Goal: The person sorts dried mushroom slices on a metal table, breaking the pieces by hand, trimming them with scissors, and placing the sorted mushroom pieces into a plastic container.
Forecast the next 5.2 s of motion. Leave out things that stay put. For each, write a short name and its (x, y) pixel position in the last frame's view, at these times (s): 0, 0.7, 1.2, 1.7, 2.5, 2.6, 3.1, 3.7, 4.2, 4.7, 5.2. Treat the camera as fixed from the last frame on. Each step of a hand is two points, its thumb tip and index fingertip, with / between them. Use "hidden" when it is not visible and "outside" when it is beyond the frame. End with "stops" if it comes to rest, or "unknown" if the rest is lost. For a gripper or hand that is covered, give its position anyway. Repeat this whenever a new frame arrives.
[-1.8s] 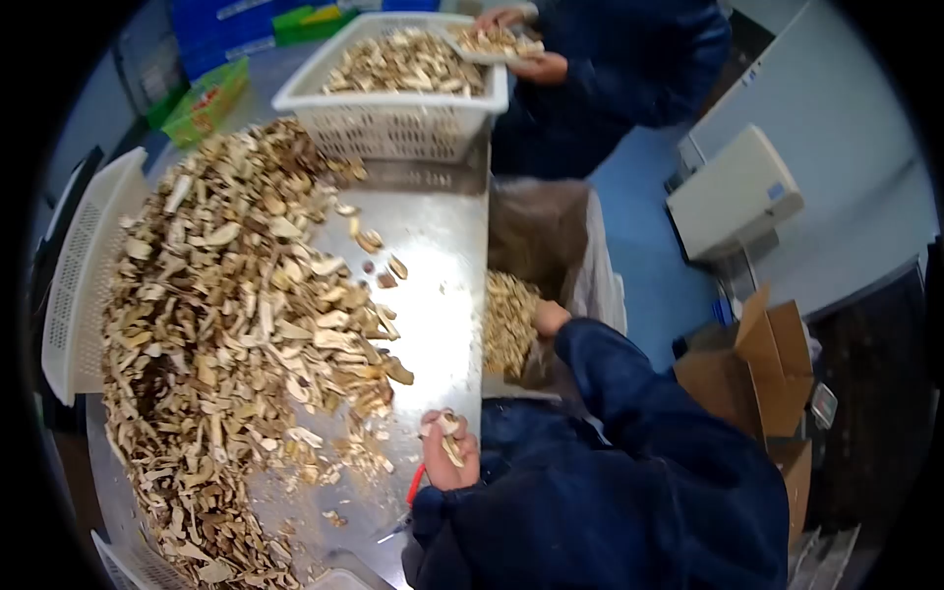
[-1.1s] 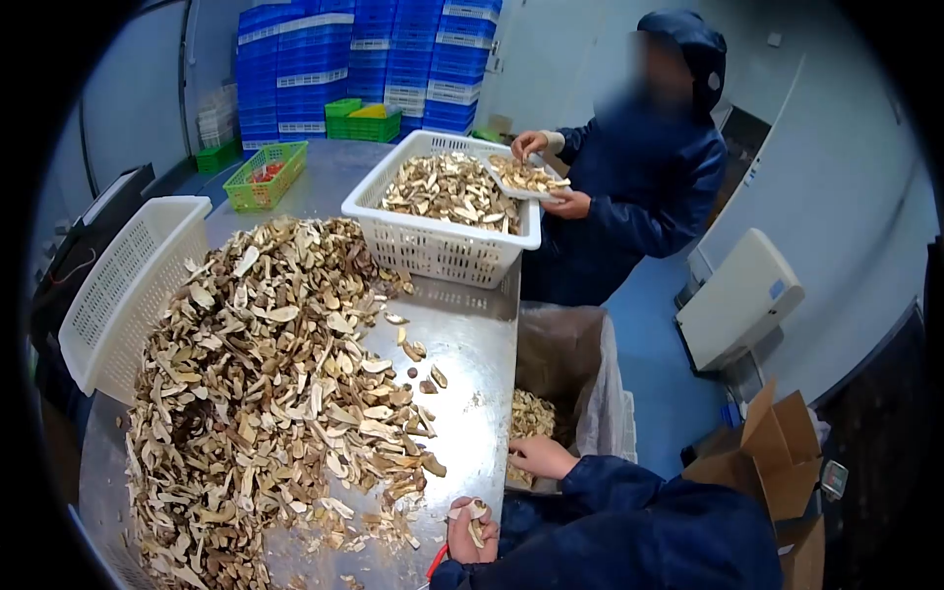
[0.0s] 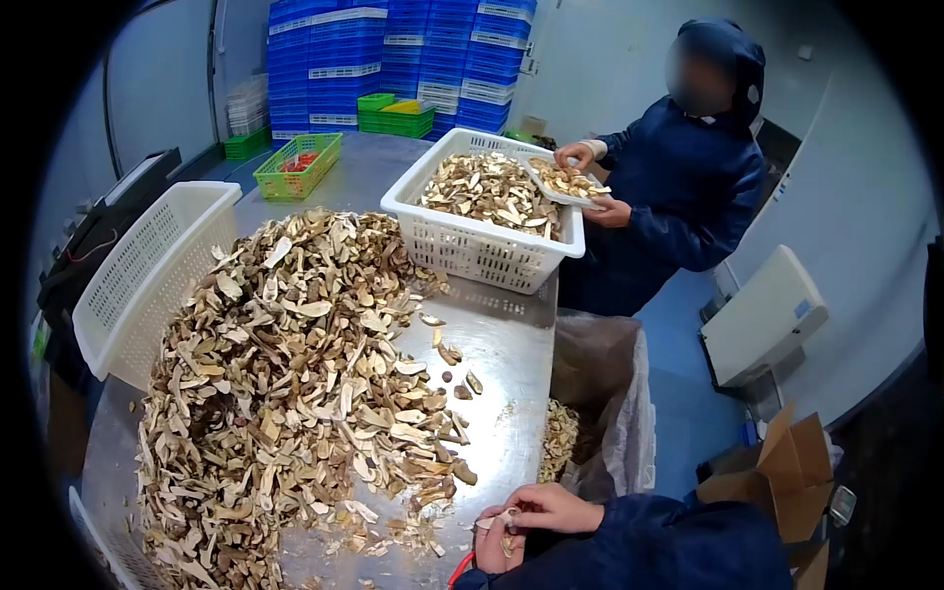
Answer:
handful of dried mushroom slices: (507, 530) (505, 537) (490, 529) (478, 536) (490, 539) (489, 538) (492, 544) (488, 539) (494, 541) (491, 540) (488, 536)
left hand: (499, 519)/(495, 509) (497, 520)/(494, 516) (482, 520)/(483, 513) (453, 518)/(466, 515) (466, 521)/(471, 514) (465, 523)/(467, 507) (468, 522)/(469, 509) (464, 523)/(468, 507) (472, 525)/(475, 515) (469, 524)/(471, 518) (463, 522)/(468, 504)
right hand: (513, 519)/(512, 512) (510, 520)/(511, 521) (496, 519)/(500, 521) (483, 480)/(479, 483) (467, 480)/(477, 468) (472, 473)/(480, 464) (454, 467)/(450, 459) (468, 441)/(470, 438) (478, 491)/(475, 482) (460, 490)/(450, 481) (490, 467)/(487, 467)

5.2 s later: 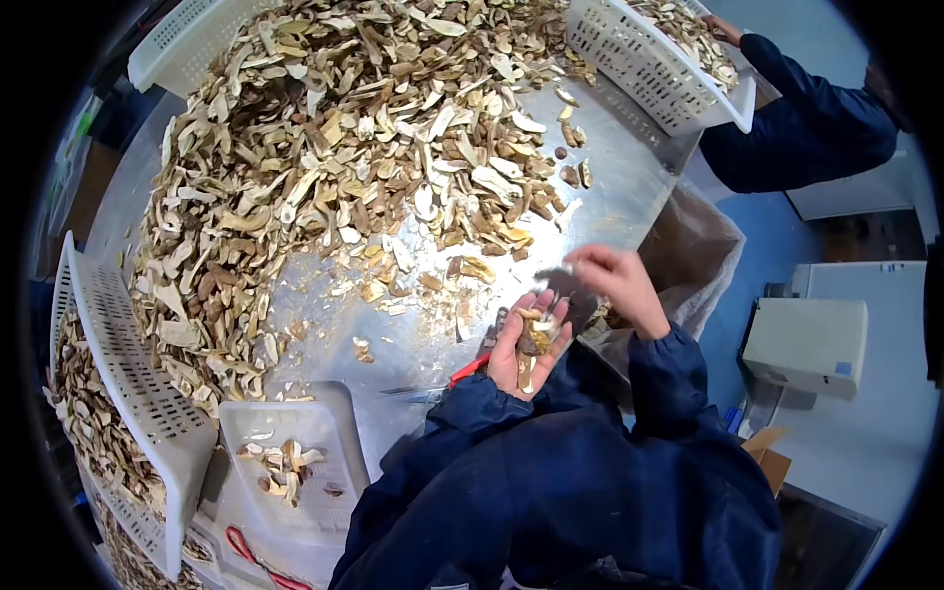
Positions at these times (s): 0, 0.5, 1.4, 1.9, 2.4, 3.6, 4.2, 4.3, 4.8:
small bunch of brown mushroom pieces: hidden hidden hidden hidden hidden hidden (599, 148) (619, 151) (607, 133)
right hand: (579, 263)/(571, 263) (561, 238)/(560, 252) (568, 198)/(573, 196) (586, 237)/(587, 223) (581, 253)/(573, 245) (562, 152)/(572, 149) (597, 132)/(593, 144) (615, 129)/(612, 138) (606, 109)/(603, 121)

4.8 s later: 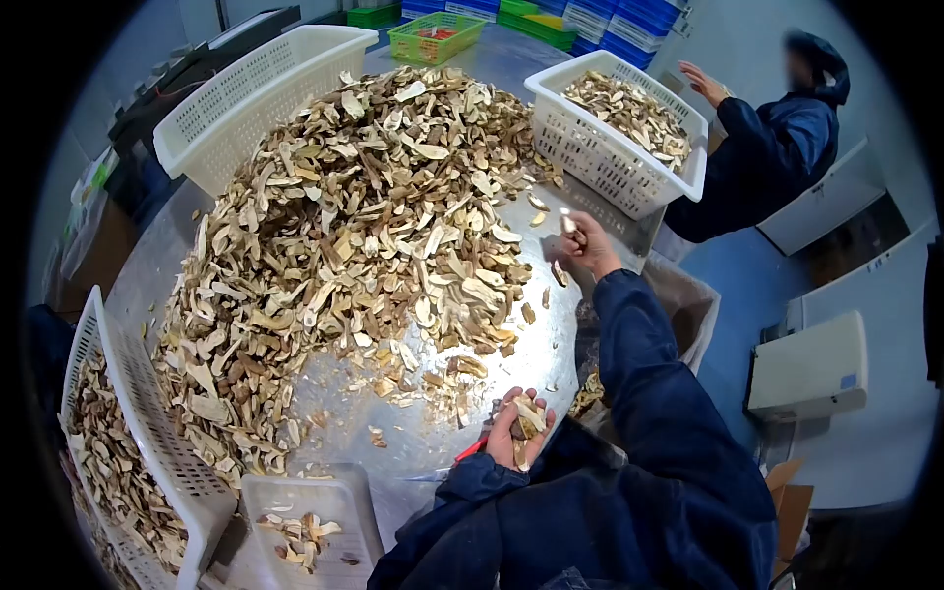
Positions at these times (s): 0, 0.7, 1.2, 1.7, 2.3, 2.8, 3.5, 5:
handful of dried mushroom slices: (527, 425) (528, 424) (528, 423) (529, 421) (520, 420) (494, 426) (310, 579) (311, 555)
small bunch of brown mushroom pieces: (572, 233) (545, 242) (567, 267) (514, 279) (549, 351) (499, 416) hidden hidden
left hand: (512, 404)/(514, 392) (512, 405)/(515, 391) (514, 404)/(517, 390) (514, 405)/(516, 390) (494, 400)/(509, 386) (460, 409)/(475, 386) (294, 581)/(277, 565) (431, 414)/(454, 396)
right hand: (569, 212)/(568, 223) (530, 220)/(531, 224) (565, 242)/(560, 243) (509, 282)/(509, 274) (574, 307)/(530, 315) (547, 383)/(488, 390) (546, 344)/(517, 343) (457, 363)/(461, 361)

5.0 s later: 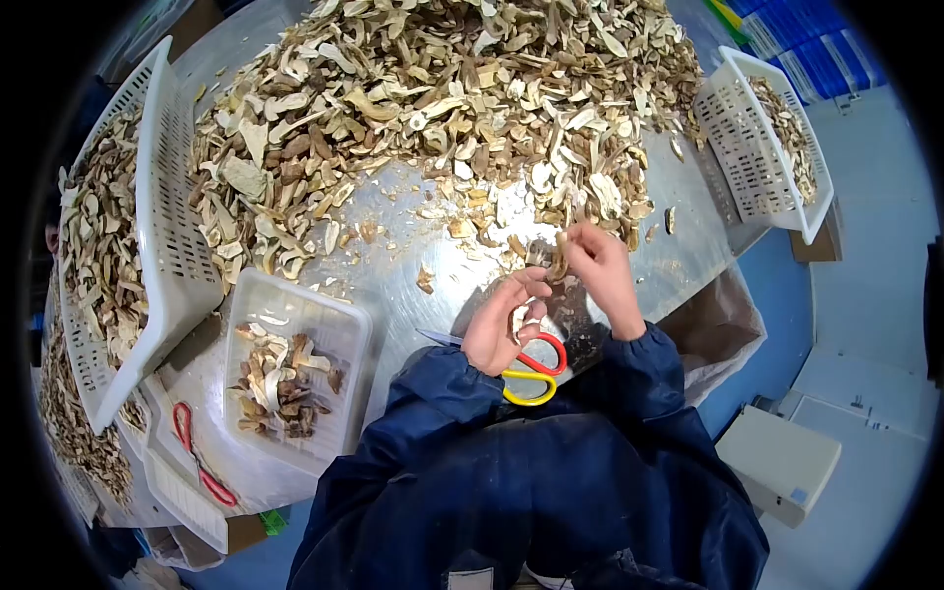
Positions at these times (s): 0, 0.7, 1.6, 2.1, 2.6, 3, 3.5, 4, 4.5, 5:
handful of dried mushroom slices: hidden (493, 283) (512, 293) (508, 315) (527, 319) (508, 319) (521, 322) (515, 322) (522, 318) (525, 329)
left hand: (513, 280)/(541, 274) (507, 278)/(505, 253) (522, 292)/(517, 280) (504, 287)/(508, 287) (522, 289)/(539, 272) (506, 282)/(520, 284) (511, 284)/(534, 269) (507, 286)/(530, 272) (510, 279)/(539, 262) (517, 282)/(545, 265)
right hand: (562, 242)/(563, 243) (522, 254)/(524, 255) (541, 291)/(536, 297) (590, 251)/(599, 246) (621, 259)/(611, 255) (609, 259)/(613, 252) (603, 278)/(595, 285) (610, 266)/(611, 256) (592, 270)/(595, 264) (540, 302)/(539, 293)

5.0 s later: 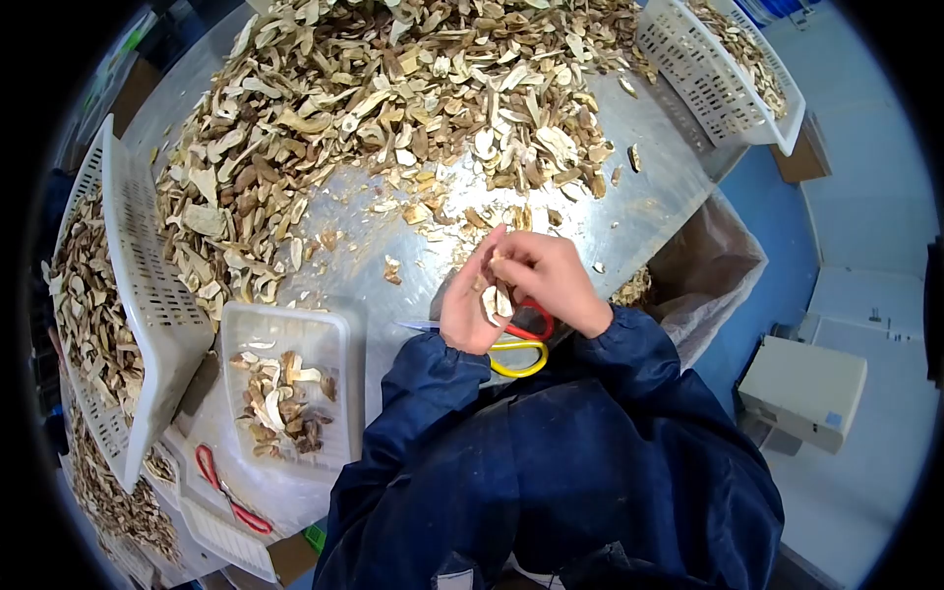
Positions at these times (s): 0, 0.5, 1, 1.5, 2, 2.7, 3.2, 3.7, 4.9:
handful of dried mushroom slices: (496, 298) (495, 283) (481, 282) (488, 289) (473, 296) (484, 295) (478, 285) (505, 298) (478, 291)
small bunch of tan mushroom pieces: hidden (561, 258) (579, 237) (596, 217) (610, 199) (581, 231) (557, 257) hidden hidden
left hand: (476, 252)/(503, 229) (466, 254)/(492, 230) (451, 256)/(468, 233) (485, 259)/(495, 262) (462, 255)/(475, 255) (474, 257)/(493, 251) (506, 271)/(502, 284) (531, 292)/(522, 287) (456, 251)/(491, 260)
right hand: (501, 267)/(500, 258) (548, 242)/(545, 238) (499, 285)/(505, 287) (517, 271)/(521, 281) (604, 179)/(600, 174) (548, 208)/(547, 212) (534, 264)/(535, 254) (537, 268)/(537, 282) (524, 189)/(526, 182)

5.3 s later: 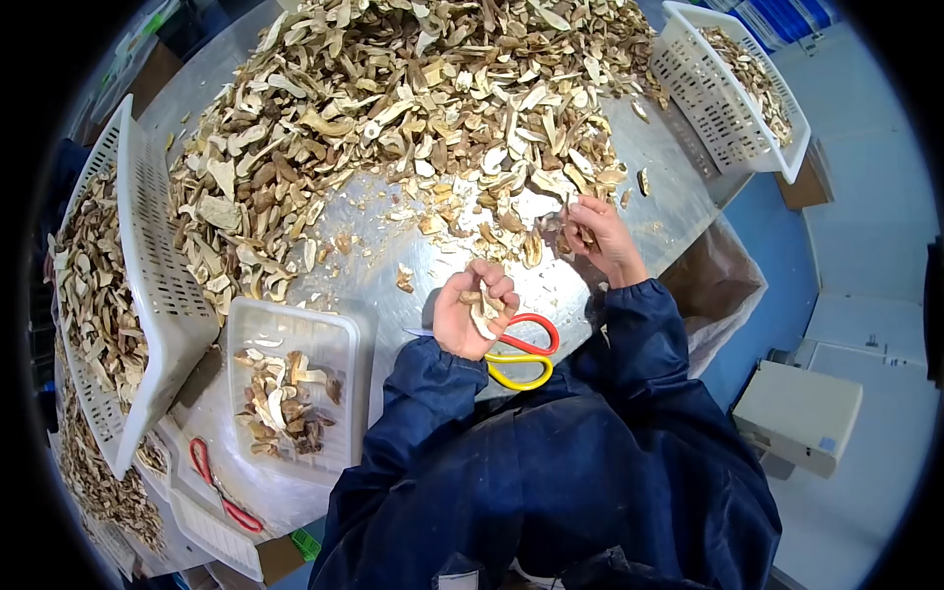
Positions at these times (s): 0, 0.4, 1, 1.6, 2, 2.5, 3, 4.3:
handful of dried mushroom slices: (482, 308) (482, 304) (492, 296) (488, 289) (435, 330) (294, 388) stops
small bunch of tan mushroom pieces: (578, 229) (570, 236) (557, 248) (489, 281) hidden hidden hidden hidden
small pale mushroom piece: hidden hidden hidden hidden hidden (482, 307) (537, 284) (526, 288)
left hand: (466, 269)/(477, 272) (458, 262)/(478, 270) (472, 265)/(491, 252) (460, 263)/(479, 243) (397, 313)/(408, 290) (402, 356)/(389, 326) (530, 299)/(534, 307) (529, 303)/(533, 313)
right hand: (571, 211)/(566, 213) (538, 214)/(542, 222) (546, 213)/(533, 217) (553, 218)/(522, 218) (540, 237)/(527, 236) (485, 315)/(482, 326) (554, 290)/(550, 277) (532, 293)/(547, 296)

